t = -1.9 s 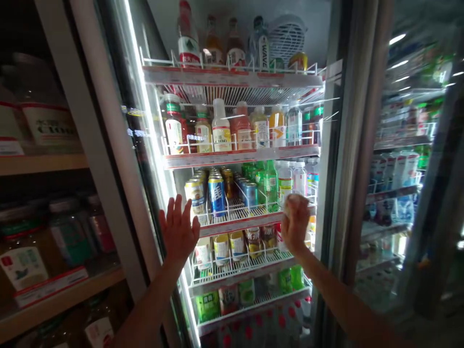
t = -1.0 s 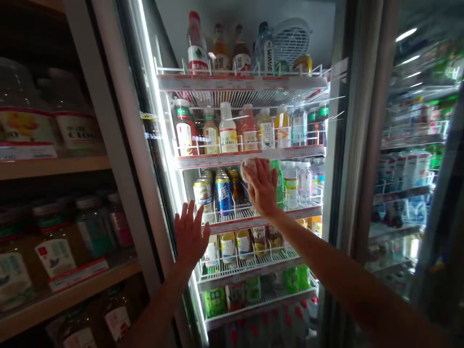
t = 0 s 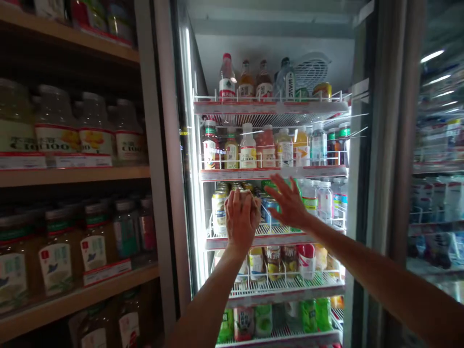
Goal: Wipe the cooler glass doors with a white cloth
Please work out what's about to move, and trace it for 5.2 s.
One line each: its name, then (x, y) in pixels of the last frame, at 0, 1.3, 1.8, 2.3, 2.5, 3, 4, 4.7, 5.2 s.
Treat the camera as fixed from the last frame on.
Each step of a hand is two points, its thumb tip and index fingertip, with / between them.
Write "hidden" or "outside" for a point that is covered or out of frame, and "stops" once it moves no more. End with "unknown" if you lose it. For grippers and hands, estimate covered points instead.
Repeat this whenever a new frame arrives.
white cloth: (245, 199) (244, 164) (246, 143) (245, 131) (273, 148) (276, 146) (335, 139) (281, 119) (251, 142)
left hand: (252, 210)/(251, 196) (249, 169)/(251, 155) (254, 152)/(254, 137) (255, 140)/(256, 127) (281, 160)/(287, 150) (283, 160)/(290, 149) (337, 153)/(347, 143) (291, 127)/(292, 114) (263, 152)/(262, 140)
right hand: (269, 203)/(268, 184) (301, 184)/(299, 169) (302, 185)/(298, 169) (303, 183)/(301, 168) (308, 182)/(310, 164) (307, 182)/(310, 165) (356, 156)/(365, 136) (345, 154)/(354, 134) (328, 145)/(328, 129)

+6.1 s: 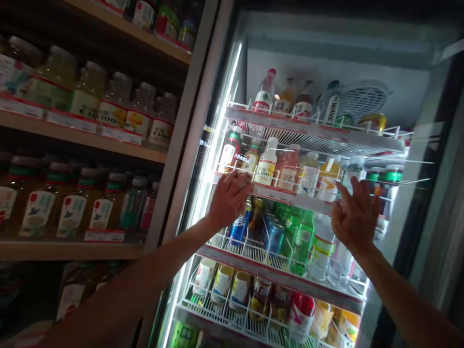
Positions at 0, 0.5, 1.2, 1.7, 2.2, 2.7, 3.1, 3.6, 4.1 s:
white cloth: (239, 183) (218, 200) (231, 242) (249, 191) (260, 187) (270, 179) (267, 173) (249, 149) (237, 140)
left hand: (246, 199)/(253, 189) (220, 216)/(229, 209) (227, 252)/(240, 248) (251, 211)/(262, 204) (262, 207)/(274, 198) (274, 199)/(286, 191) (271, 194)/(282, 183) (257, 167)/(267, 155) (247, 154)/(252, 142)
right hand: (334, 203)/(337, 183) (335, 206)/(339, 185) (329, 214)/(337, 194) (328, 218)/(337, 197) (329, 223)/(335, 202) (332, 224)/(339, 204) (333, 224)/(337, 204) (332, 224)/(337, 204) (332, 202)/(334, 181)

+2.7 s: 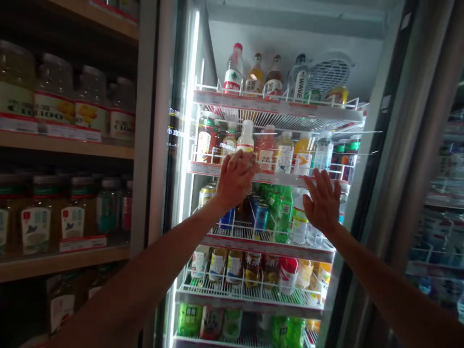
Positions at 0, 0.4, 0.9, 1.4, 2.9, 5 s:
white cloth: (245, 162) (242, 157) (221, 134) (207, 126) (211, 98) (297, 140)
left hand: (251, 181)/(261, 171) (248, 177)/(257, 164) (232, 152)/(239, 138) (219, 140)/(223, 127) (220, 113)/(217, 87) (213, 150)/(205, 124)
right hand: (304, 195)/(307, 177) (304, 195)/(305, 177) (304, 195)/(305, 177) (302, 176)/(301, 156) (300, 170)/(302, 151) (290, 155)/(291, 135)

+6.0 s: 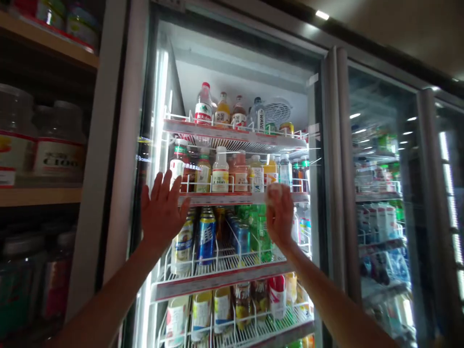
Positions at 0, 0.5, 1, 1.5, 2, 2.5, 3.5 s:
white cloth: (276, 198) (280, 217) (275, 242) (272, 257) (269, 279) (247, 291) (272, 290)
left hand: (188, 199)/(181, 176) (189, 223)/(182, 200) (191, 224)/(182, 201) (192, 225)/(182, 201) (193, 248)/(187, 223) (184, 256)/(184, 232) (184, 260)/(182, 239)

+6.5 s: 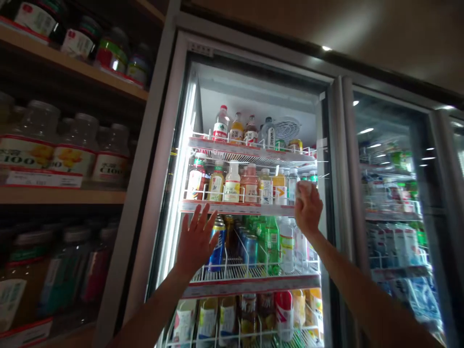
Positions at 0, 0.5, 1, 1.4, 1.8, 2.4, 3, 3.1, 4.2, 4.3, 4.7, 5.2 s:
white cloth: hidden (305, 175) (298, 159) (239, 176) (230, 188) (226, 233) (215, 234) (211, 233) (235, 273) (233, 302) (257, 277) (260, 289)
left hand: (220, 232)/(218, 211) (207, 195)/(206, 177) (204, 195)/(204, 176) (205, 195)/(204, 177) (206, 196)/(205, 177) (205, 214)/(205, 194) (179, 257)/(187, 236) (179, 255)/(187, 236) (207, 268)/(211, 247) (207, 269)/(211, 247) (209, 269)/(212, 245) (216, 272)/(213, 244)

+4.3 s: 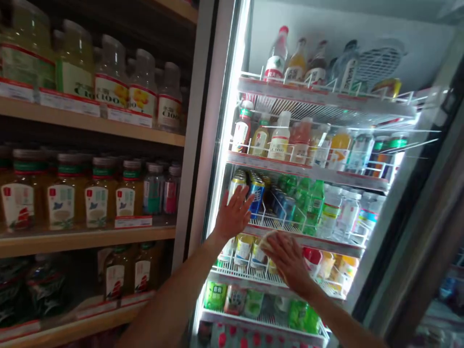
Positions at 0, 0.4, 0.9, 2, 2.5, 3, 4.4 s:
white cloth: (270, 242) (295, 229) (296, 239) (346, 252) (344, 252) (333, 253) (247, 219)
left hand: (249, 212)/(254, 195) (251, 212)/(254, 195) (257, 216)/(255, 194) (253, 215)/(255, 195) (251, 219)/(255, 203) (250, 222)/(254, 206) (222, 243)/(228, 227)
right hand: (278, 251)/(264, 240) (292, 244)/(285, 230) (295, 250)/(289, 235) (330, 258)/(331, 240) (329, 259)/(331, 242) (320, 259)/(323, 242) (248, 236)/(236, 224)

